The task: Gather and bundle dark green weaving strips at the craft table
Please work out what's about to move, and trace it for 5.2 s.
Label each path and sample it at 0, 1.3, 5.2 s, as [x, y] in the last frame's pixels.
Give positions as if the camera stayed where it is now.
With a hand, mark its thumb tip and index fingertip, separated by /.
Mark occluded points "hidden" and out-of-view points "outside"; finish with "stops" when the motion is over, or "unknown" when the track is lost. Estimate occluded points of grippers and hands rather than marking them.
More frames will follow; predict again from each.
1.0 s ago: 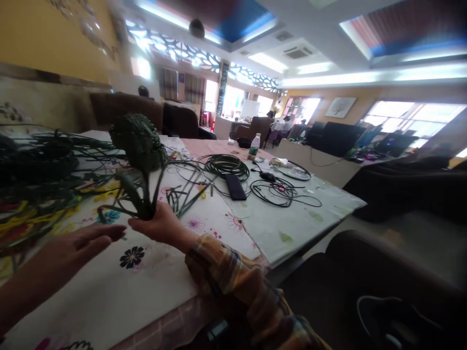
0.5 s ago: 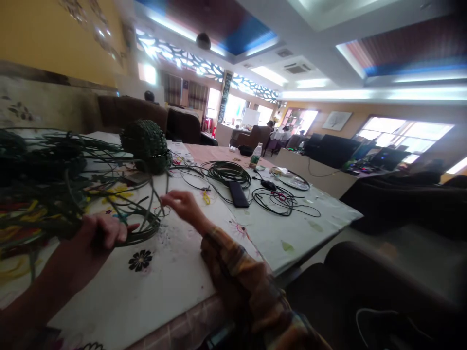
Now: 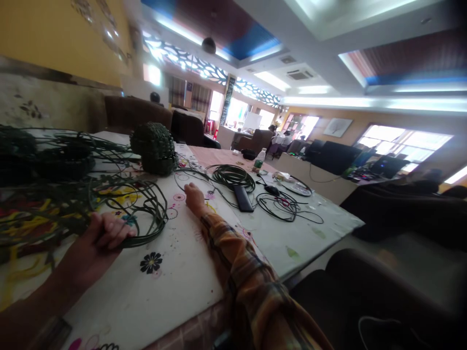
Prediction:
bundle of dark green weaving strips: [131, 214] [121, 225] outside
left hand: [101, 216]/[104, 228] [53, 214]/[52, 242] unknown
right hand: [189, 192]/[185, 193] [199, 212]/[199, 213] unknown

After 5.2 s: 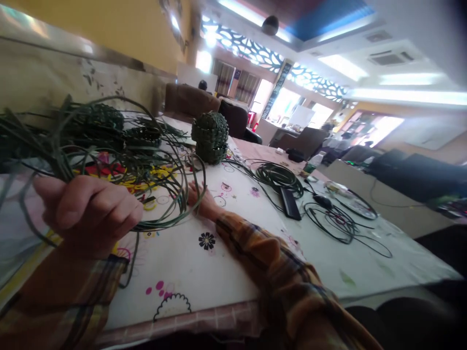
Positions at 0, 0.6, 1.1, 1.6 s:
bundle of dark green weaving strips: [135, 180] [198, 209] [203, 181] [188, 180]
left hand: [48, 175]/[73, 222] [216, 173]/[224, 222] [191, 123]/[202, 125] [171, 98]/[175, 106]

